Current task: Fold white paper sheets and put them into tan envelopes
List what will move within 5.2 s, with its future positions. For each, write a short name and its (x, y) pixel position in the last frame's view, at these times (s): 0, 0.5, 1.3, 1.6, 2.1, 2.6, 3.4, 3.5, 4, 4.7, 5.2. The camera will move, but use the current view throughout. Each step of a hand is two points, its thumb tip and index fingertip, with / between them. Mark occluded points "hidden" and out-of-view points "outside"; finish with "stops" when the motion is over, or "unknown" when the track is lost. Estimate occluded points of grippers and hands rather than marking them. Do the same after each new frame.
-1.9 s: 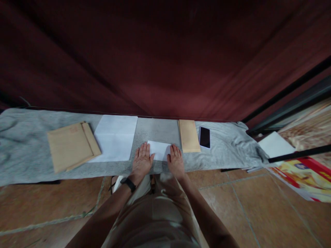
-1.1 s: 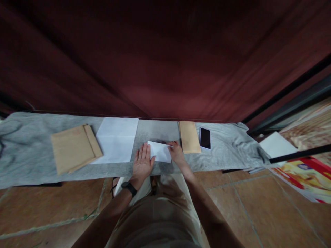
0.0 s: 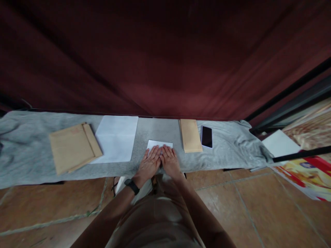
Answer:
left hand: (158, 160)/(161, 150) (158, 153)/(156, 143) (156, 156)/(155, 146) (157, 159)/(160, 150) (160, 164)/(164, 155) (160, 164)/(164, 156) (158, 161)/(159, 150) (155, 157)/(154, 146) (156, 154)/(156, 149) (148, 146)/(147, 147) (150, 161)/(156, 157)
right hand: (162, 156)/(161, 149) (164, 156)/(168, 146) (170, 157)/(172, 147) (171, 156)/(171, 147) (167, 150)/(167, 143) (168, 147)/(167, 142) (170, 149)/(170, 149) (170, 149)/(171, 150) (166, 154)/(167, 153) (173, 146)/(175, 146) (176, 147)/(175, 143)

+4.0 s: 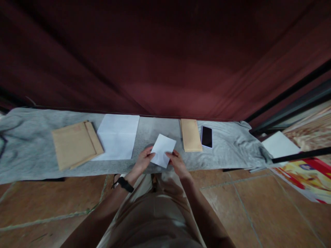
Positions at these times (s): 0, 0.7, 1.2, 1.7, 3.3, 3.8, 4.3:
folded white paper sheet: (163, 150) (161, 142) (161, 149) (160, 147) (158, 149) stops
tan envelope: (74, 144) (74, 144) (74, 144) (74, 144) hidden hidden (107, 128)
left hand: (157, 153)/(157, 148) (149, 144)/(148, 146) (150, 159)/(156, 156) (150, 160)/(157, 154) unknown
right hand: (167, 153)/(167, 152) (173, 145)/(175, 146) (176, 147)/(175, 143) (159, 158)/(158, 150) (162, 157)/(164, 147) stops

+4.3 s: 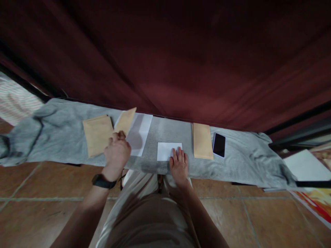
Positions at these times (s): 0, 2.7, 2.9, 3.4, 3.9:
tan envelope: (124, 124) (129, 133) (133, 135) (142, 142) (154, 145)
left hand: (126, 142)/(124, 136) (130, 142)/(128, 137) (136, 144)/(133, 140) (143, 150)/(139, 146) (150, 163)/(146, 156)
right hand: (172, 159)/(174, 150) (172, 159)/(173, 150) (169, 156)/(169, 148) (156, 151)/(155, 150) (167, 154)/(163, 153)

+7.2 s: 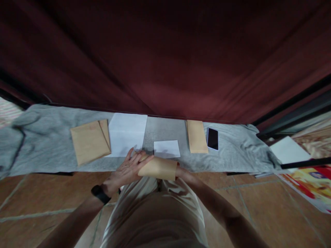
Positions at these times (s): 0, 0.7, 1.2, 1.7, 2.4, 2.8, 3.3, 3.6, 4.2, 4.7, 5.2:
folded white paper sheet: (167, 149) (167, 149) (167, 149) (169, 148) (167, 148) (176, 143) (173, 148) (172, 147) (172, 151) stops
tan envelope: (154, 167) (153, 167) (147, 160) (140, 154) (137, 154) (137, 154) (137, 154) (137, 154) (138, 155) (141, 155) (144, 155)
left hand: (140, 172)/(152, 157) (142, 170)/(155, 158) (136, 166)/(148, 151) (133, 161)/(137, 144) (129, 162)/(133, 145) (129, 163)/(131, 145) (132, 164)/(133, 145) (133, 164)/(133, 145) (134, 164)/(134, 146) (137, 164)/(138, 145) (141, 163)/(141, 144)

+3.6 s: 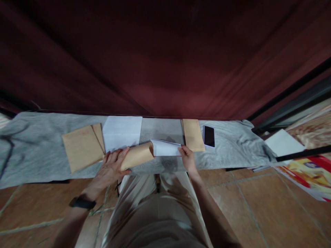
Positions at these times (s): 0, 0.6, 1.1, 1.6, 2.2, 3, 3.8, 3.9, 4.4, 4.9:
folded white paper sheet: (167, 148) (166, 152) (162, 153) (161, 154) (162, 154) (161, 150) stops
tan envelope: (133, 156) (134, 157) (137, 158) (141, 157) (142, 157) (141, 160) (142, 159) stops
left hand: (130, 167)/(128, 148) (131, 167)/(129, 149) (134, 166)/(133, 148) (138, 165)/(137, 146) (139, 168)/(139, 146) (142, 172)/(144, 148) (144, 171)/(146, 148) (144, 171)/(146, 148) (145, 169)/(146, 148) (144, 167)/(147, 147)
right hand: (180, 148)/(178, 150) (178, 153)/(176, 156) (170, 154)/(168, 158) (163, 154)/(161, 160) (162, 155)/(161, 161) (161, 155)/(159, 158) unknown

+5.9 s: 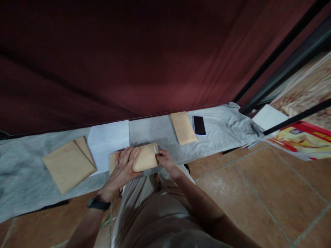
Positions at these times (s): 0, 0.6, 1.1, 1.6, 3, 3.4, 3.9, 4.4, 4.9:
tan envelope: (136, 160) (146, 139) (151, 140) stops
left hand: (140, 170)/(138, 150) (154, 151)/(152, 149) (152, 150)/(151, 147) (145, 150)/(143, 147) (160, 148)/(162, 140) (160, 156)/(163, 147) (157, 140)/(160, 133) (159, 147)/(161, 139) (156, 162)/(159, 153)
right hand: (154, 156)/(154, 157) (160, 150)/(161, 147) (165, 150)/(166, 148) (164, 152)/(158, 149) (167, 151)/(160, 149) stops

